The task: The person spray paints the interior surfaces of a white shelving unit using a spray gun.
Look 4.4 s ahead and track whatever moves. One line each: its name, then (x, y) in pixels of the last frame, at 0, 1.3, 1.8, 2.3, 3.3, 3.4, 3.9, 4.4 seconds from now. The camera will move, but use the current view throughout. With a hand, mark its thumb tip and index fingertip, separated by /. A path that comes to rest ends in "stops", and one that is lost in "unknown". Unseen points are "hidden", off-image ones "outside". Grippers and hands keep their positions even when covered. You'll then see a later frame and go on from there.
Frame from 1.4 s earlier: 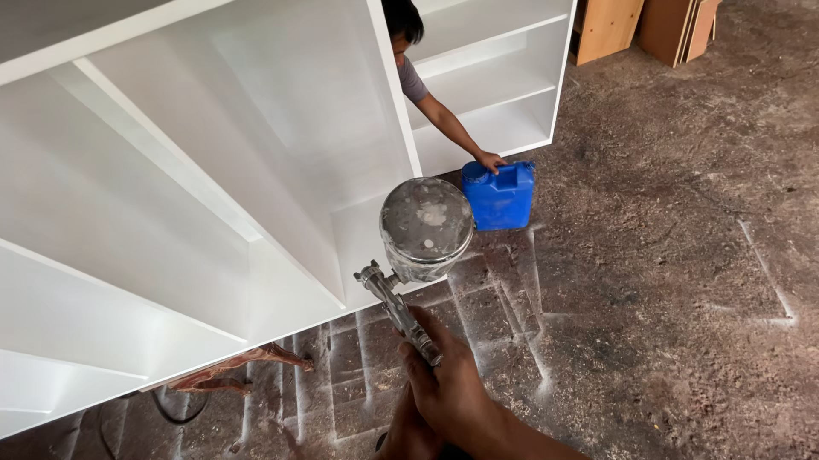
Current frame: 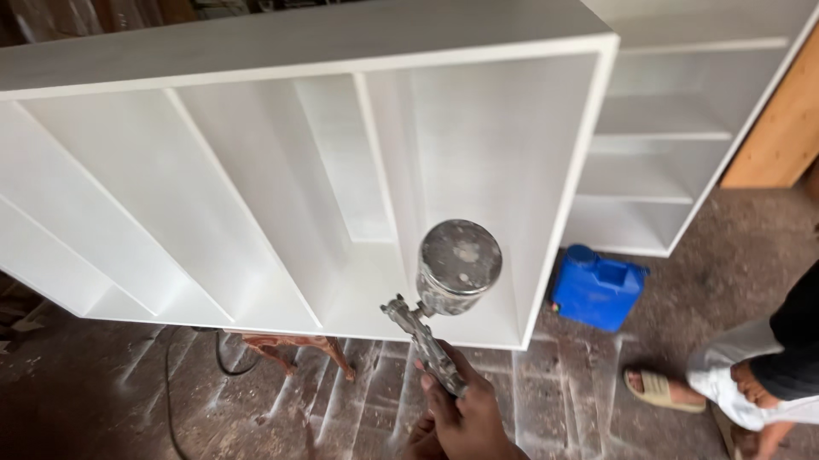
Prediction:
metal spray gun with paint cup: (440, 298) (397, 291) (405, 288) (435, 293) (475, 308) (472, 310) (490, 306) (497, 304)
yellow air hose: (170, 409) (207, 423) (171, 368) (184, 358) (181, 372) (178, 374) (183, 387) outside
left hand: (451, 405)/(461, 383) (412, 401)/(421, 382) (418, 402)/(429, 382) (432, 409)/(441, 386) (459, 421)/(470, 402) (456, 422)/(469, 400) (471, 420)/(484, 403) (468, 436)/(474, 429)
right hand: (429, 379)/(429, 343) (378, 362)/(377, 352) (385, 355)/(390, 338) (410, 359)/(416, 339) (447, 379)/(452, 355) (444, 379)/(449, 357) (458, 378)/(460, 359) (467, 379)/(461, 356)

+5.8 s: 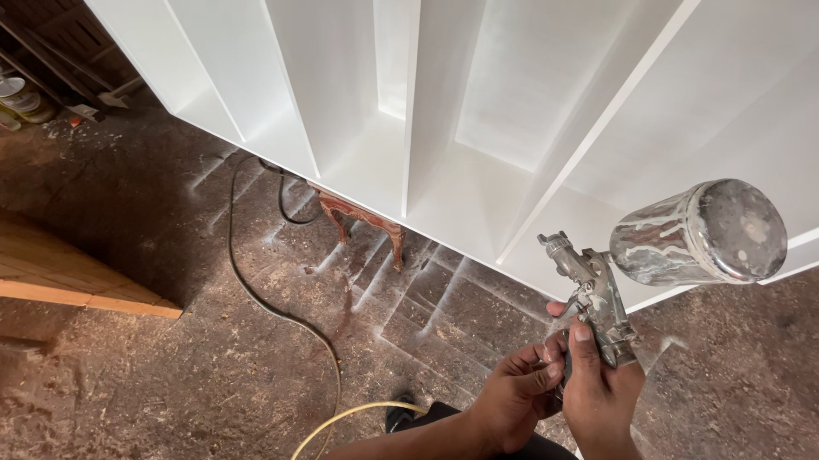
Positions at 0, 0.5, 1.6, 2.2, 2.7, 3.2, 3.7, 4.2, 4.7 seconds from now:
metal spray gun with paint cup: (640, 262) (626, 255) (736, 299) (813, 365) outside (566, 303) (557, 298) (582, 296) (545, 282)
yellow air hose: (340, 415) (414, 401) (415, 394) (443, 364) (463, 310) (416, 352) (414, 349) (469, 302) (386, 290)
left hand: (556, 364)/(556, 361) (547, 360)/(562, 345) (601, 382)/(609, 377) (530, 392)/(521, 392) (426, 312)/(424, 313) (534, 356)/(566, 329) (540, 352)/(563, 336) (441, 315)/(450, 308) (362, 282)/(361, 282)
right hand: (582, 328)/(569, 313) (562, 327)/(553, 302) (660, 348)/(626, 329) unknown

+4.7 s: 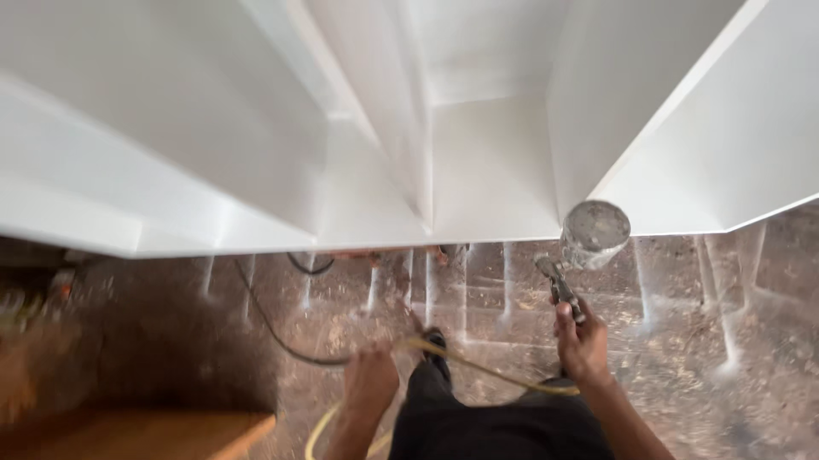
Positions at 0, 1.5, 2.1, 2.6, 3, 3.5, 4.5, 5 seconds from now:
metal spray gun with paint cup: (581, 256) (641, 365) (592, 303) (544, 275) (688, 321) (608, 263) (515, 232) (451, 259)
yellow air hose: (416, 342) (453, 364) (378, 309) (350, 302) (407, 359) (383, 309) (371, 298) (317, 329)
left hand: (387, 351)/(386, 348) (506, 338)/(519, 335) (490, 372)/(505, 374) (458, 347)/(480, 347) (380, 357)/(376, 362) (350, 313)/(346, 314) (348, 304)/(343, 300) (421, 310)/(439, 289)
right hand: (563, 305)/(554, 300) (593, 413)/(594, 384) (527, 351)/(527, 328) (481, 332)/(486, 301) (655, 353)/(656, 316) (559, 287)/(558, 299) (491, 262)/(496, 274) (439, 309)/(447, 292)

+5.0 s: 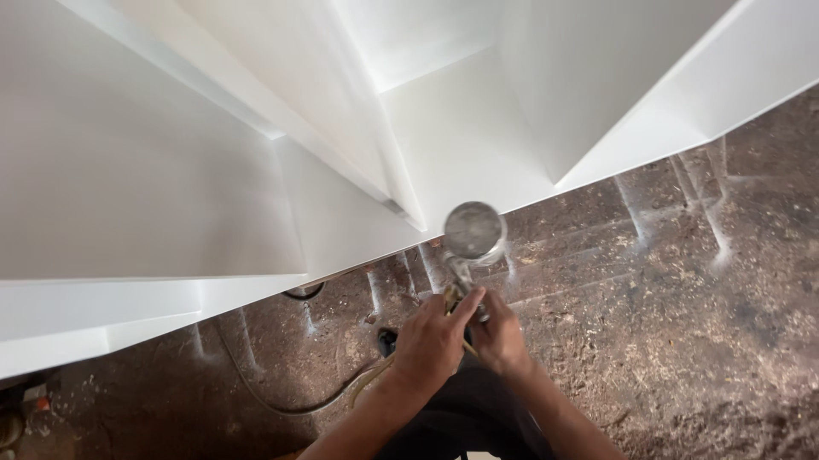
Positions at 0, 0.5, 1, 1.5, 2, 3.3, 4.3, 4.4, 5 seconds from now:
metal spray gun with paint cup: (468, 253) (443, 260) (595, 202) (476, 212) (555, 175) (496, 212) (479, 235) (479, 236) (559, 206)
yellow air hose: (371, 374) (359, 371) (411, 300) (408, 312) (418, 296) (428, 312) (434, 322) (435, 321) (433, 300)
left hand: (466, 315)/(477, 287) (448, 321)/(463, 293) (392, 324)/(385, 312) (390, 324)/(385, 313) (401, 321)/(395, 310) (414, 327)/(405, 323) (421, 326)/(414, 327) (422, 326)/(414, 327) (420, 320)/(412, 314)
right hand: (475, 306)/(476, 286) (459, 320)/(459, 294) (553, 243)/(554, 251) (471, 244)/(479, 250) (531, 211)/(538, 222) (490, 249)/(494, 260) (481, 271)/(490, 280) (483, 273)/(492, 280) (536, 242)/(544, 244)

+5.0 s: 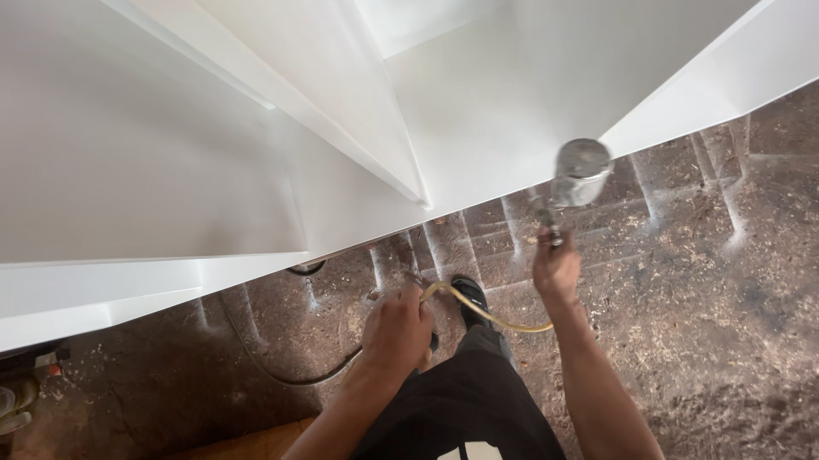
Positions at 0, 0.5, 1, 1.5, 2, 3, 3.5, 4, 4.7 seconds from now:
metal spray gun with paint cup: (571, 192) (531, 160) (487, 167) (560, 148) (473, 159) (493, 130) (464, 139) (521, 110) (509, 98)
yellow air hose: (439, 286) (422, 276) (422, 283) (435, 269) (429, 280) (422, 263) (419, 270) (426, 247) (427, 237)
left hand: (425, 306)/(417, 300) (410, 302)/(401, 296) (412, 297)/(404, 294) (422, 296)/(412, 293) (421, 296)/(413, 293) (418, 293)/(408, 290) (417, 293)/(408, 290) (424, 283)/(416, 283) (431, 278)/(422, 274)
right hand: (545, 228)/(552, 230) (514, 198)/(519, 210) (481, 204)/(487, 215) (528, 184)/(537, 190) (472, 196)/(480, 206) (485, 169)/(495, 182) (462, 174)/(471, 185) (495, 145)/(505, 161) (484, 137)/(497, 152)

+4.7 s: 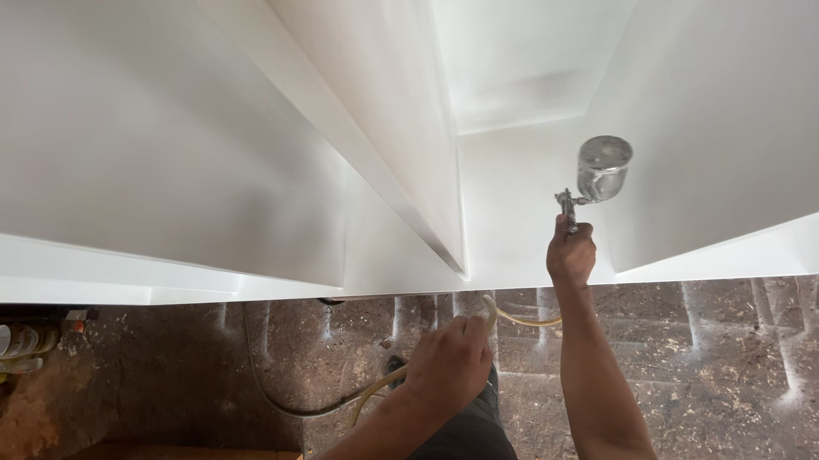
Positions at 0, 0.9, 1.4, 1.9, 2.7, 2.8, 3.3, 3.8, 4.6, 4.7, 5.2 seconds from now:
metal spray gun with paint cup: (592, 187) (544, 171) (585, 160) (510, 152) (514, 142) (537, 142) (519, 158) (595, 143) (578, 160) (597, 162) (515, 182)
yellow air hose: (490, 304) (488, 307) (492, 303) (486, 304) (484, 303) (486, 303) (485, 307) (494, 314) (486, 315) (485, 311) (477, 316)
right hand: (558, 216)/(566, 232) (531, 201)/(536, 217) (550, 189)/(556, 206) (501, 184)/(510, 200) (503, 178)/(510, 191) (516, 176)/(526, 189) (505, 188)/(514, 203) (557, 177)/(577, 192) (549, 196)/(565, 209) (557, 194)/(572, 210) (508, 216)/(519, 228)

